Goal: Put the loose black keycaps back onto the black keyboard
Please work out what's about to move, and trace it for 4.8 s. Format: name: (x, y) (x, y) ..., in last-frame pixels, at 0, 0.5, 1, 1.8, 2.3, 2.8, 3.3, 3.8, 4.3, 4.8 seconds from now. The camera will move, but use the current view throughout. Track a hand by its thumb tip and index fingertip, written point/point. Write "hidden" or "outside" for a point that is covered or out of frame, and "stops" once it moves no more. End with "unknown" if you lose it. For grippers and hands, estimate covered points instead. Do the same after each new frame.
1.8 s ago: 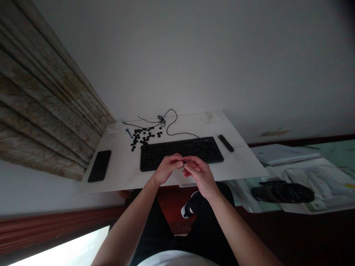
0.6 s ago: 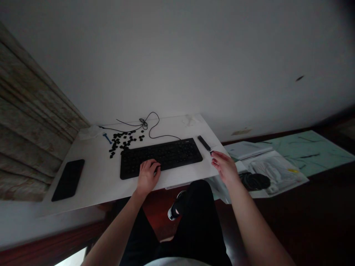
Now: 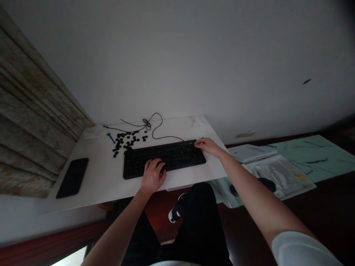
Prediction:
slim black utility knife: (207, 146) (207, 146) (207, 146) (207, 146) (207, 146) (207, 146) (215, 138) (209, 128) (204, 126) (202, 128)
left hand: (164, 171)/(166, 165) (164, 170)/(166, 165) (164, 170)/(166, 165) (164, 170)/(166, 165) (162, 169)/(165, 165) (163, 169)/(166, 165) (195, 154)/(192, 149) stops
right hand: (194, 146)/(195, 146) (192, 147)/(193, 146) (192, 147)/(193, 145) (192, 145)/(195, 142) (203, 148)/(200, 150) (207, 147)/(207, 146) (207, 143)/(210, 145) (200, 137)/(199, 140) (197, 136)/(199, 141) (195, 138)/(197, 140)

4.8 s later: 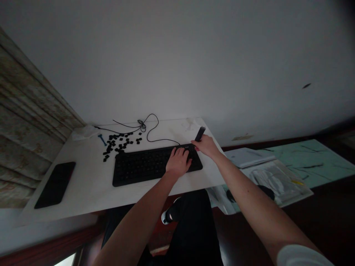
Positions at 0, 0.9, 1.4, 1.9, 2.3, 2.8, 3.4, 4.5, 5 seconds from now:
slim black utility knife: (199, 137) (196, 141) (198, 137) (199, 138) (199, 141) (196, 141) (201, 136) (208, 149) (214, 147)
left hand: (191, 160)/(188, 153) (192, 160)/(192, 153) (190, 152)/(190, 152) (190, 153)/(190, 152) (189, 153)/(190, 152) (188, 154)/(189, 151) (190, 152)/(190, 152) (183, 146)/(186, 145) (187, 153)/(191, 154)
right hand: (192, 142)/(194, 144) (188, 146)/(191, 148) (191, 143)/(192, 145) (189, 145)/(193, 146) (190, 145)/(193, 146) (188, 146)/(193, 146) (191, 141)/(194, 142) (208, 148)/(209, 149) (193, 159)/(191, 151)

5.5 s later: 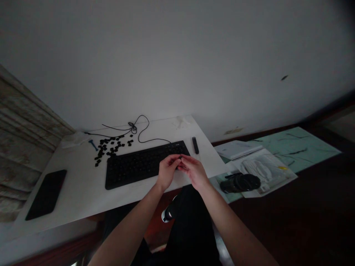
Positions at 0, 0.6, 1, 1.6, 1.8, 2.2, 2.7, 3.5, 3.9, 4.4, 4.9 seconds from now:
black keycap: (181, 158) (189, 157) (190, 157) (190, 158) (188, 151) (181, 146) (179, 146) (180, 147) (181, 148) hidden hidden
left hand: (180, 160)/(181, 156) (174, 164)/(178, 160) (173, 165)/(178, 162) stops
right hand: (181, 159)/(180, 157) (190, 159)/(188, 154) (191, 159)/(189, 154) (191, 160)/(190, 155) (187, 153)/(186, 149) (183, 147)/(178, 147) (181, 149)/(178, 148) (180, 150)/(180, 145) (180, 151)/(183, 145) (193, 137)/(194, 139) (180, 154)/(179, 148)

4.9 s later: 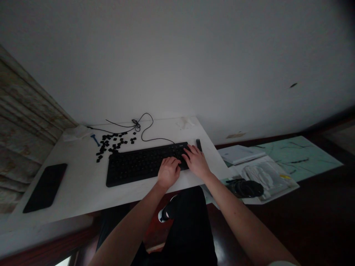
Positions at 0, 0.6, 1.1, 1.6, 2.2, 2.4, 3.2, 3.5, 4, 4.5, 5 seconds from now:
black keycap: hidden hidden hidden hidden hidden hidden (109, 143) (130, 156) (138, 176) (149, 181) (152, 158)
left hand: (177, 167)/(181, 166) (153, 166)/(158, 164) (119, 169)/(122, 165) (116, 169)/(119, 165) (104, 157)/(111, 150) (108, 154)/(114, 149) (108, 144)/(109, 143) (124, 157)/(125, 155) (134, 178)/(137, 173) (134, 183)/(137, 178) (135, 177)/(135, 168)
right hand: (184, 155)/(183, 149) (186, 153)/(187, 146) (184, 154)/(184, 146) (183, 155)/(185, 146) (182, 156)/(184, 149) (182, 155)/(184, 150) (183, 154)/(185, 150) (183, 156)/(185, 152) (141, 181)/(137, 173) (150, 183)/(150, 182) (149, 159)/(151, 159)

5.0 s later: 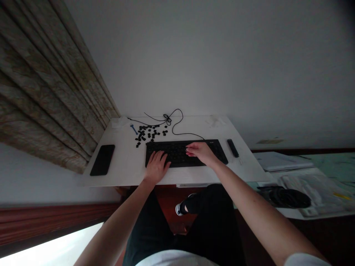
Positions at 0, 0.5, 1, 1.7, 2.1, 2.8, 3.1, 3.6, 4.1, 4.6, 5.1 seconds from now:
black keycap: (186, 149) (176, 146) (177, 146) (176, 150) (175, 150) hidden hidden hidden hidden hidden hidden
left hand: (170, 164)/(170, 156) (174, 161)/(172, 152) (174, 161)/(173, 152) (173, 161)/(172, 152) (173, 161)/(171, 152) (172, 160)/(171, 153) (172, 161)/(171, 153) (156, 139)/(155, 134) (158, 138)/(160, 134) (156, 134)/(158, 134) (163, 132)/(162, 130)
right hand: (184, 149)/(185, 150) (176, 148)/(175, 148) (176, 147)/(177, 148) (175, 151)/(175, 151) (175, 152)/(176, 151) (190, 134)/(192, 138) (219, 145)/(219, 147) stops

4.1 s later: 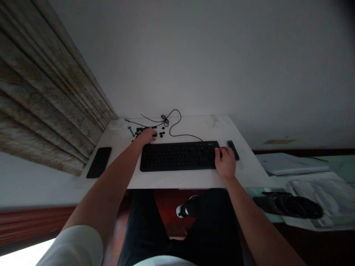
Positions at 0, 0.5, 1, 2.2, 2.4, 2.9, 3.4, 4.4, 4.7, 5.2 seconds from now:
black keycap: hidden (153, 135) (157, 133) (178, 160) (180, 161) (185, 166) (193, 152) (189, 150) stops
left hand: (154, 140)/(157, 136) (152, 136)/(155, 136) (158, 134)/(157, 132) (177, 161)/(176, 161) (179, 164)/(179, 164) (182, 171)/(185, 171) (186, 164)/(185, 158) stops
right hand: (216, 150)/(215, 151) (216, 149)/(215, 151) (216, 150)/(215, 151) (178, 164)/(177, 159) (180, 164)/(179, 159) (186, 168)/(185, 164) (192, 154)/(191, 154) (188, 152)/(188, 154) stops

